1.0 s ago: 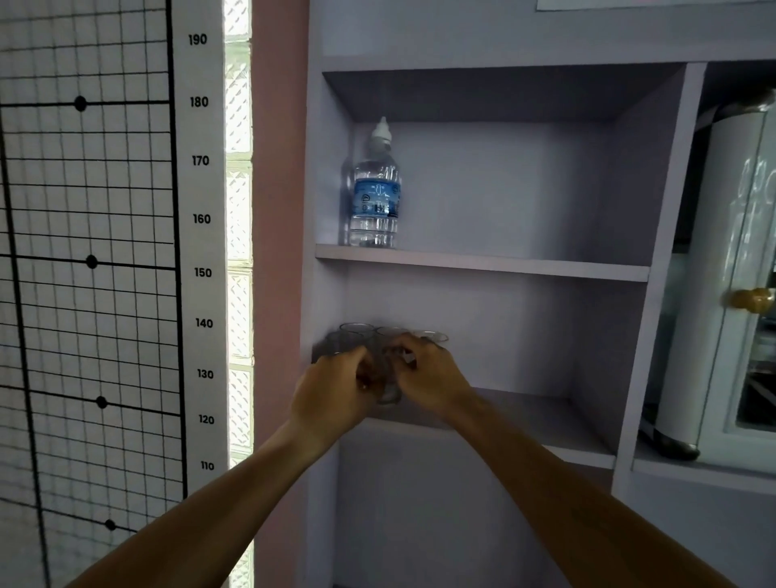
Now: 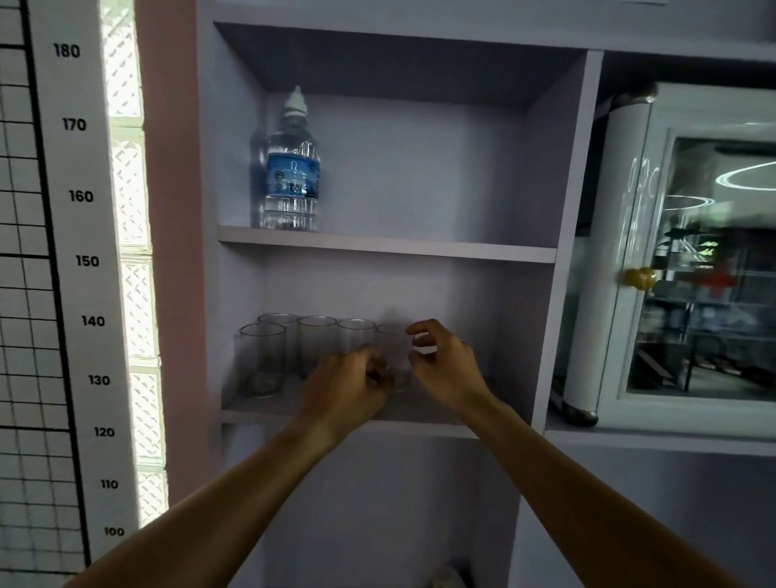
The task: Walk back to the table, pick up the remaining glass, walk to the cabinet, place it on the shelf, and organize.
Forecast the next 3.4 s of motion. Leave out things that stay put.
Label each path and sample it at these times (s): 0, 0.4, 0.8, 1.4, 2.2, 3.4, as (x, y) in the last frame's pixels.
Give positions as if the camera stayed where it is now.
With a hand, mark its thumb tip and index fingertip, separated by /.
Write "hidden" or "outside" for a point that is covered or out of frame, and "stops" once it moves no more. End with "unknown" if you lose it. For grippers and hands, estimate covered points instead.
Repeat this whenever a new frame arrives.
clear drinking glass: (262, 359) (262, 359) (258, 352) (299, 359) (432, 360) (432, 349)
left hand: (393, 373)/(384, 365) (385, 378)/(381, 357) (294, 377)/(282, 390) (313, 380)/(290, 371) (431, 383)/(421, 361) (356, 369)/(341, 321)
right hand: (415, 353)/(406, 331) (413, 350)/(403, 327) (303, 342)/(284, 326) (322, 346)/(323, 343) (446, 361)/(443, 334) (382, 368)/(389, 322)

